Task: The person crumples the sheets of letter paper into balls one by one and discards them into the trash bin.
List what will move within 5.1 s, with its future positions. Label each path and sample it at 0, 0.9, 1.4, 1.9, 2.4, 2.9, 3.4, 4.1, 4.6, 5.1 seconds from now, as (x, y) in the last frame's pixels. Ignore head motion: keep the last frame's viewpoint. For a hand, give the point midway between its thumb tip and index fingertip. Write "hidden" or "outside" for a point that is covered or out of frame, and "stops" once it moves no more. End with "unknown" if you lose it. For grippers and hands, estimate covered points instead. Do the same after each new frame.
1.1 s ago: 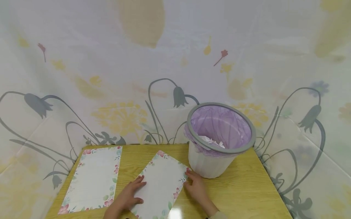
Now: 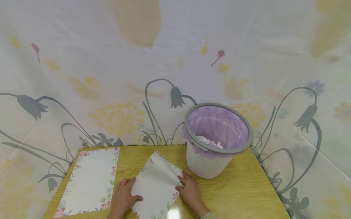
floral-bordered letter paper: (157, 184) (158, 179) (161, 175) (163, 168) (159, 170) (158, 175) (165, 180) (169, 181) (171, 180) (168, 168)
left hand: (141, 187) (138, 175) (155, 176) (168, 174) (170, 176) (162, 169) (165, 173) (166, 174) (169, 172) (158, 167)
right hand: (179, 180) (183, 173) (177, 175) (170, 178) (173, 176) (172, 177) (175, 175) (176, 174) (179, 172) (185, 173)

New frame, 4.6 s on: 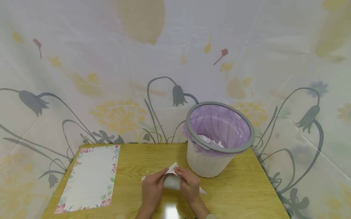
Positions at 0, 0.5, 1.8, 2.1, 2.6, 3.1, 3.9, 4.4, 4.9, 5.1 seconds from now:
floral-bordered letter paper: (172, 179) (169, 167) (170, 173) (168, 177) (173, 174) (174, 174) (172, 178) (172, 179) (174, 174) (174, 173)
left hand: (169, 170) (159, 166) (163, 170) (165, 172) (170, 170) (170, 167) (168, 170) (168, 170) (170, 169) (172, 169)

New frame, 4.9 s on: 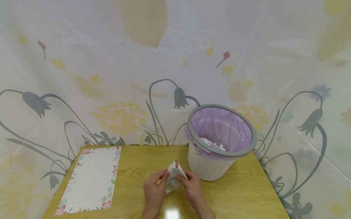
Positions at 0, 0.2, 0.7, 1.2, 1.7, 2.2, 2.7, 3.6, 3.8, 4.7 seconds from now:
floral-bordered letter paper: (174, 177) (175, 175) (173, 178) (173, 182) (174, 182) (167, 172) (169, 170) (173, 167) (174, 167) (178, 167)
left hand: (171, 171) (173, 172) (171, 175) (171, 176) (176, 173) (165, 168) (164, 169) (169, 172) (171, 172) (176, 171)
right hand: (177, 172) (177, 172) (177, 171) (179, 174) (180, 176) (180, 171) (178, 171) (184, 170) stops

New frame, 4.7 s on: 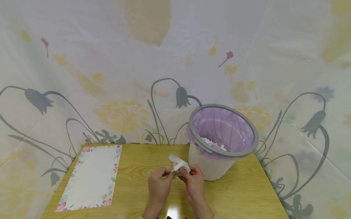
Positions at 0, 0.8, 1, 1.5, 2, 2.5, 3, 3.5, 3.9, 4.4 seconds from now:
floral-bordered letter paper: (179, 166) (176, 174) (176, 176) (177, 178) (176, 181) (174, 174) (174, 171) (172, 172) (170, 171) (170, 174)
left hand: (176, 171) (177, 175) (179, 180) (183, 186) (181, 185) (178, 177) (178, 168) (176, 168) (170, 165) (173, 167)
right hand: (184, 168) (182, 168) (181, 170) (180, 172) (179, 175) (179, 175) (180, 170) (178, 171) (176, 174) (177, 179)

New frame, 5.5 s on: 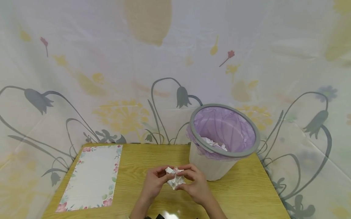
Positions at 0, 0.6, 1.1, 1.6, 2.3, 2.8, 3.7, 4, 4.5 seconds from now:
floral-bordered letter paper: (175, 178) (176, 180) (173, 176) (175, 174) (175, 171) stops
left hand: (176, 171) (174, 170) (169, 165) (177, 171) (176, 170) (177, 170) (175, 170) stops
right hand: (177, 182) (181, 177) (175, 179) (178, 178) (178, 176) (179, 177) (179, 172) (181, 172) (187, 169)

